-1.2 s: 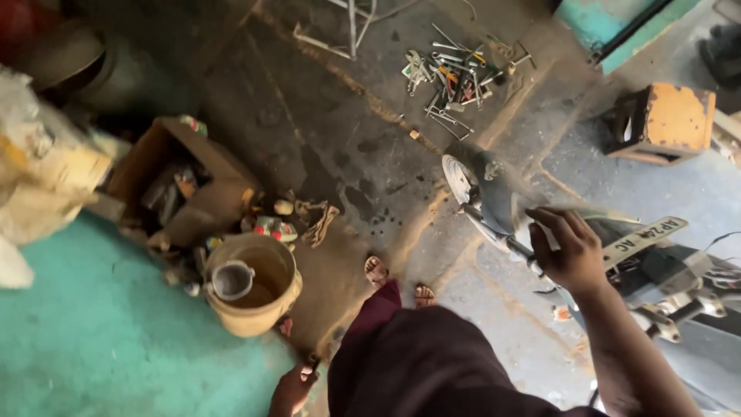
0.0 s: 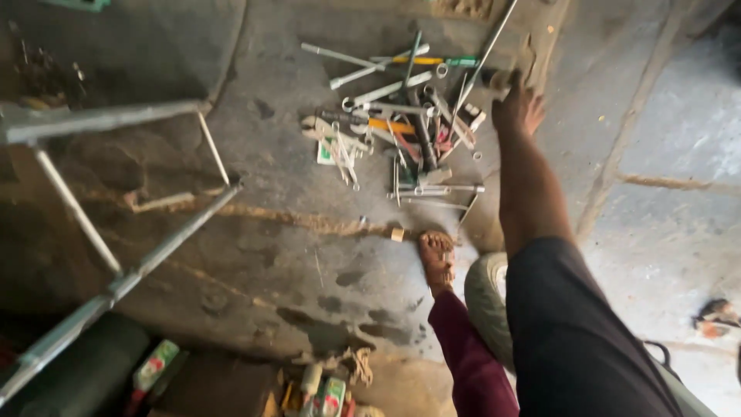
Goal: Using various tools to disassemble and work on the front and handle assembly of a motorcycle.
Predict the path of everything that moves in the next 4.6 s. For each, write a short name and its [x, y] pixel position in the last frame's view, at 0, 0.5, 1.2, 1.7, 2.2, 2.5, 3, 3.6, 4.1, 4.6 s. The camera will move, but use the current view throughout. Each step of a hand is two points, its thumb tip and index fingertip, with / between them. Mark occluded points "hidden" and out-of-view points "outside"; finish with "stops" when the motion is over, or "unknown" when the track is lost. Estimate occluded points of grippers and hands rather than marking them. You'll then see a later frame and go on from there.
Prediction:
dark metal hand tool with brass-coloured end: [498, 80] [512, 343] outside hidden outside outside outside outside outside outside
right hand: [500, 105]/[521, 70] [491, 339]/[507, 323] outside outside outside outside outside outside outside outside

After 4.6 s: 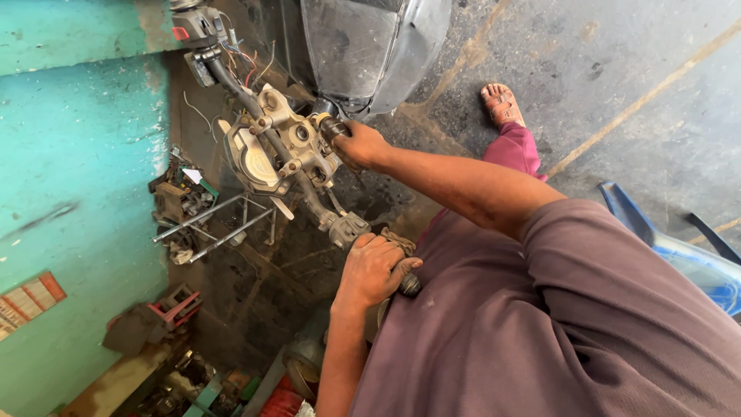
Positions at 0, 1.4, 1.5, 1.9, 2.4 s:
dark metal hand tool with brass-coloured end: [336, 136] [344, 155] [342, 155] [341, 159] [348, 160]
right hand: [337, 140]/[343, 125] [342, 154]/[347, 144] [341, 154]/[347, 143] [341, 157]/[346, 145] [342, 152]/[344, 149]

